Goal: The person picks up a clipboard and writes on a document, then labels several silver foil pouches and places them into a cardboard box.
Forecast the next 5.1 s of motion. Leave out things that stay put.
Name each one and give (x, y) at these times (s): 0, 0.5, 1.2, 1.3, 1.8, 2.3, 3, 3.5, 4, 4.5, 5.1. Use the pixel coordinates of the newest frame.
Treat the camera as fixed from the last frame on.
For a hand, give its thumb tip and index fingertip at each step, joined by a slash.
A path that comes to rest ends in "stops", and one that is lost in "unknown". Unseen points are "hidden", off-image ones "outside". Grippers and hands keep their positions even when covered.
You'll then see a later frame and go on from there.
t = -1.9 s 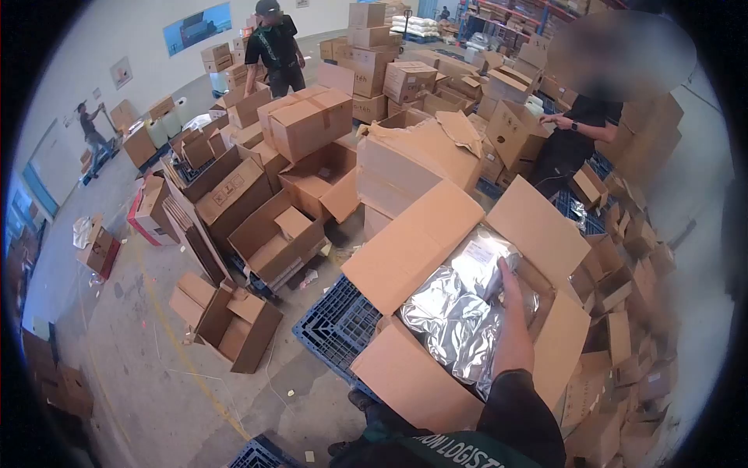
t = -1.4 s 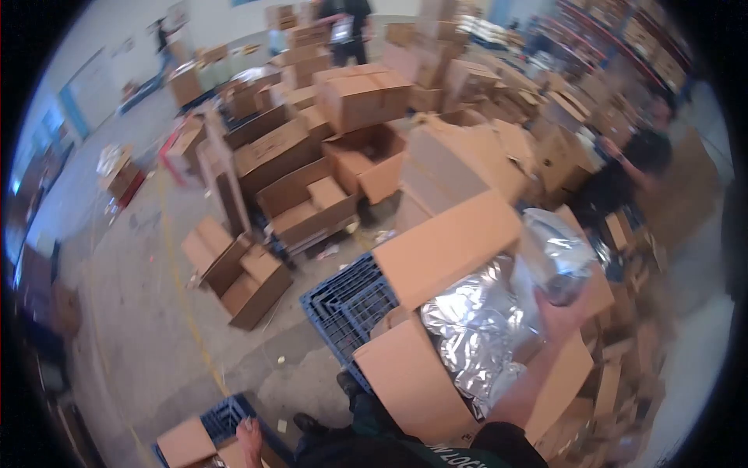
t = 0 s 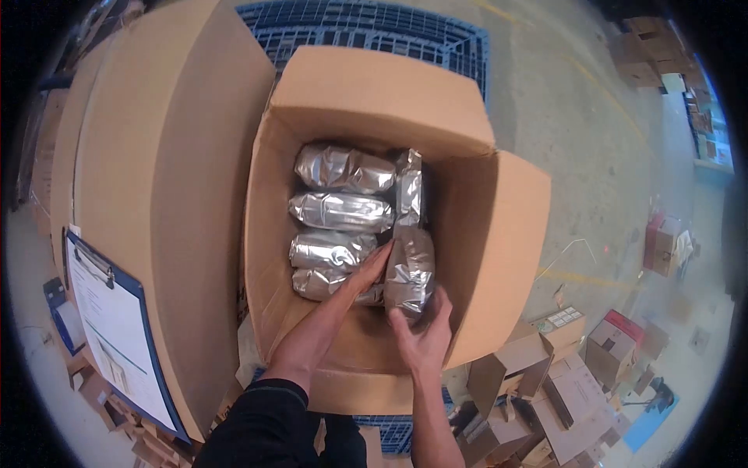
silver foil pouch: (410, 271) (411, 282) (410, 294) (403, 290) (403, 279) (403, 279) hidden hidden hidden hidden hidden
small stack of white labels: hidden hidden hidden hidden (375, 336) outside outside outside outside outside outside
left hand: (387, 242)/(393, 247) (402, 259)/(404, 249) (381, 293)/(376, 292) (376, 295)/(374, 292) (387, 328)/(393, 328) outside outside outside outside outside outside
right hand: (397, 311)/(438, 289) (401, 267)/(437, 230) (395, 322)/(419, 278) (390, 319)/(405, 274) (396, 343)/(408, 314) outside outside outside outside outside outside

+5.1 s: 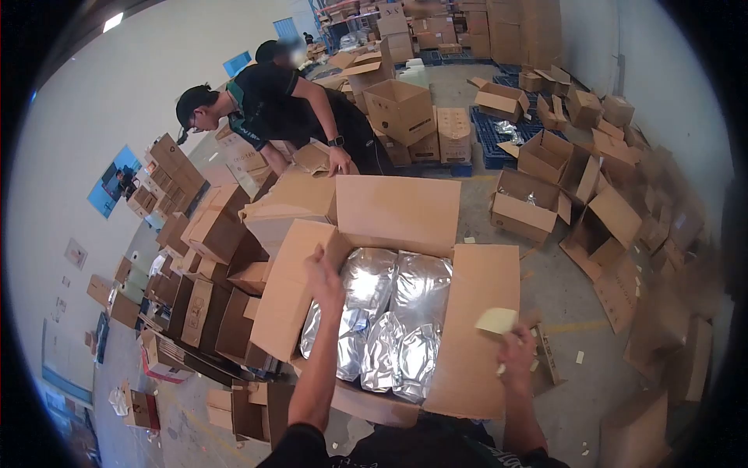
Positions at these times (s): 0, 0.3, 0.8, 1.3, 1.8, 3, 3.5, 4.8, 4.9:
small stack of white labels: (373, 339) (372, 320) (371, 293) (362, 385) (400, 402) (392, 405) (393, 405) (397, 380) (383, 359)
white adhesive label: (318, 255) (362, 272) stops
white adhesive label: hidden hidden hidden hidden hidden hidden hidden (414, 352) (399, 327)
yellow label backing paper: (497, 321) (543, 347) hidden hidden hidden hidden hidden hidden hidden
yellow label backing paper: hidden hidden hidden hidden hidden hidden hidden (439, 356) (461, 342)
left hand: (327, 257)/(322, 255) (372, 290)/(374, 275) (372, 285)/(380, 290) (359, 376)/(372, 371) (412, 409)/(415, 404) (394, 419)/(397, 407) (396, 415)/(397, 406) (395, 360)/(404, 354) (376, 336)/(383, 330)
right hand: (506, 333)/(509, 333) (549, 360)/(549, 361) (488, 360)/(488, 360) (507, 327)/(506, 326) (437, 404)/(443, 382) (411, 410)/(413, 405) (403, 409)/(408, 400) (447, 368)/(447, 367) (475, 356)/(476, 356)

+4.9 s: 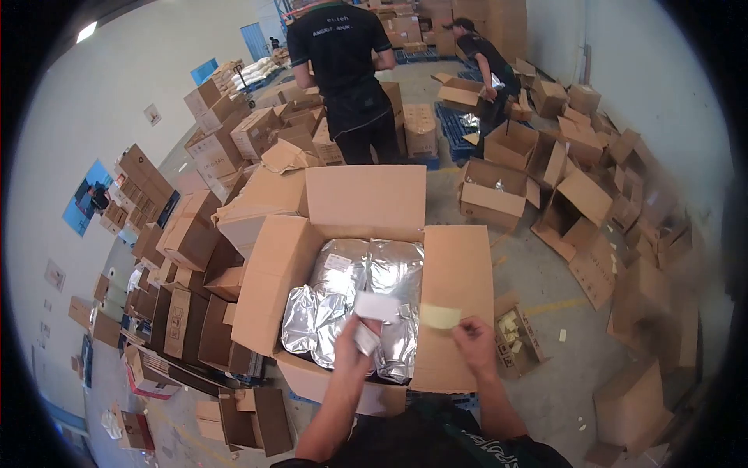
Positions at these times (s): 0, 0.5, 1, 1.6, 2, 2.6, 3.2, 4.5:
silver foil pouch: (395, 271) (395, 271) (395, 271) (394, 272) (373, 279) (272, 319) outside outside
silver foil pouch: (341, 268) (341, 268) (341, 268) (341, 268) (341, 268) (342, 268) (343, 268) outside
small stack of white labels: (365, 339) hidden hidden (280, 342) (269, 339) hidden hidden hidden
white adhesive label: (338, 263) (338, 263) (338, 263) (338, 263) (338, 263) (335, 263) (332, 263) outside
white adhesive label: (376, 307) (400, 271) (398, 271) (403, 274) (375, 290) (292, 333) outside hidden
yellow label backing paper: (439, 316) (499, 347) hidden hidden hidden hidden hidden hidden
left hand: (354, 316)/(361, 311) (407, 282)/(402, 271) (391, 288)/(389, 282) (292, 333)/(301, 331) (280, 328)/(287, 335) (262, 379)/(267, 344) outside outside
right hand: (455, 329)/(456, 329) (497, 356)/(498, 356) (506, 274)/(507, 262) (377, 249)/(402, 244) (363, 292)/(369, 262) (278, 227)/(270, 237) (362, 257)/(362, 262) outside

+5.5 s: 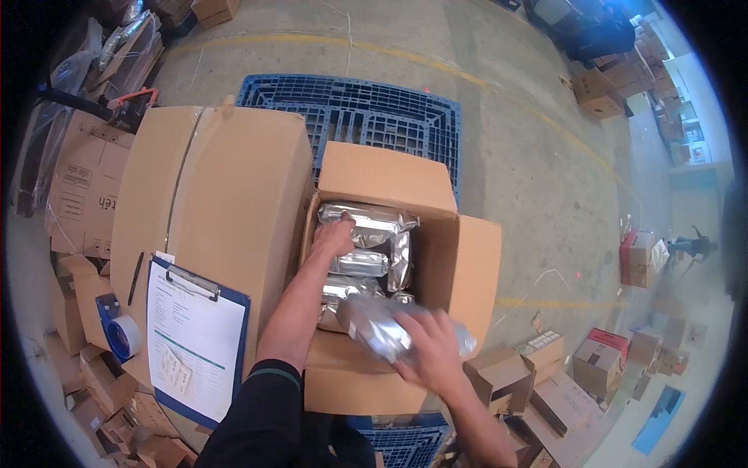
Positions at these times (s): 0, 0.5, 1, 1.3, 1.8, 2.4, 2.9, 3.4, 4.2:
silver foil pouch: (403, 329) (362, 248) (359, 245) (364, 244) (371, 254) hidden hidden hidden hidden
small stack of white labels: hidden hidden hidden hidden (390, 333) outside outside outside outside
left hand: (343, 239)/(353, 222) (359, 249)/(350, 221) (355, 257)/(351, 217) (356, 252)/(352, 215) (400, 339)/(401, 333) outside outside outside outside
right hand: (401, 358)/(400, 316) (331, 257)/(326, 243) (382, 268)/(387, 237) (379, 262)/(392, 233) (410, 419)/(421, 407) outside outside outside outside

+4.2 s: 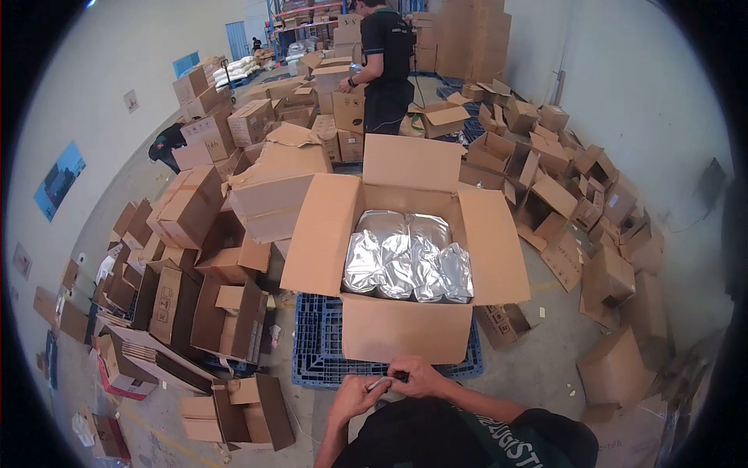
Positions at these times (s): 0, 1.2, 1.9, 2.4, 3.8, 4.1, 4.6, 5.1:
silver foil pouch: (429, 234) (432, 235) (422, 248) (420, 248) (428, 201) (411, 216) (366, 374) outside
small stack of white labels: (380, 384) (330, 354) (329, 457) (336, 447) (450, 196) (439, 221) (400, 381) outside
left hand: (390, 383)/(382, 388) (321, 372)/(320, 361) outside outside/(329, 463) (479, 232)/(469, 208) (472, 264)/(453, 232) (411, 438)/(370, 424) outside
right hand: (391, 382)/(394, 377) (425, 227)/(427, 224) (409, 221)/(416, 216) (416, 227)/(421, 225) (453, 129)/(465, 138) (437, 167)/(451, 169) (367, 323)/(376, 317) outside

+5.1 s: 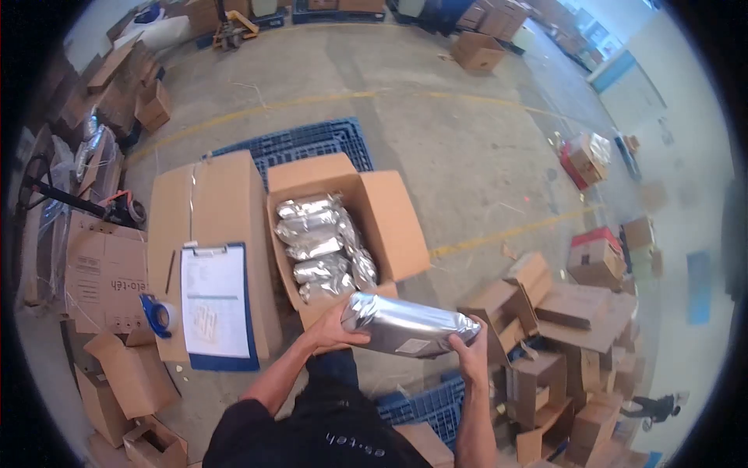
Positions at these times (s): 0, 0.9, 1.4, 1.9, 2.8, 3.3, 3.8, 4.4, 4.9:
silver foil pouch: (409, 326) (314, 249) (316, 247) (319, 243) (322, 236) stops
left hand: (368, 339)/(371, 305) (323, 254)/(315, 233) (323, 245)/(313, 230) (391, 386)/(395, 375) (392, 423)/(385, 412) unknown
right hand: (451, 338)/(470, 317) (351, 248)/(360, 242) (394, 388)/(396, 387) (389, 414)/(390, 410) outside unknown

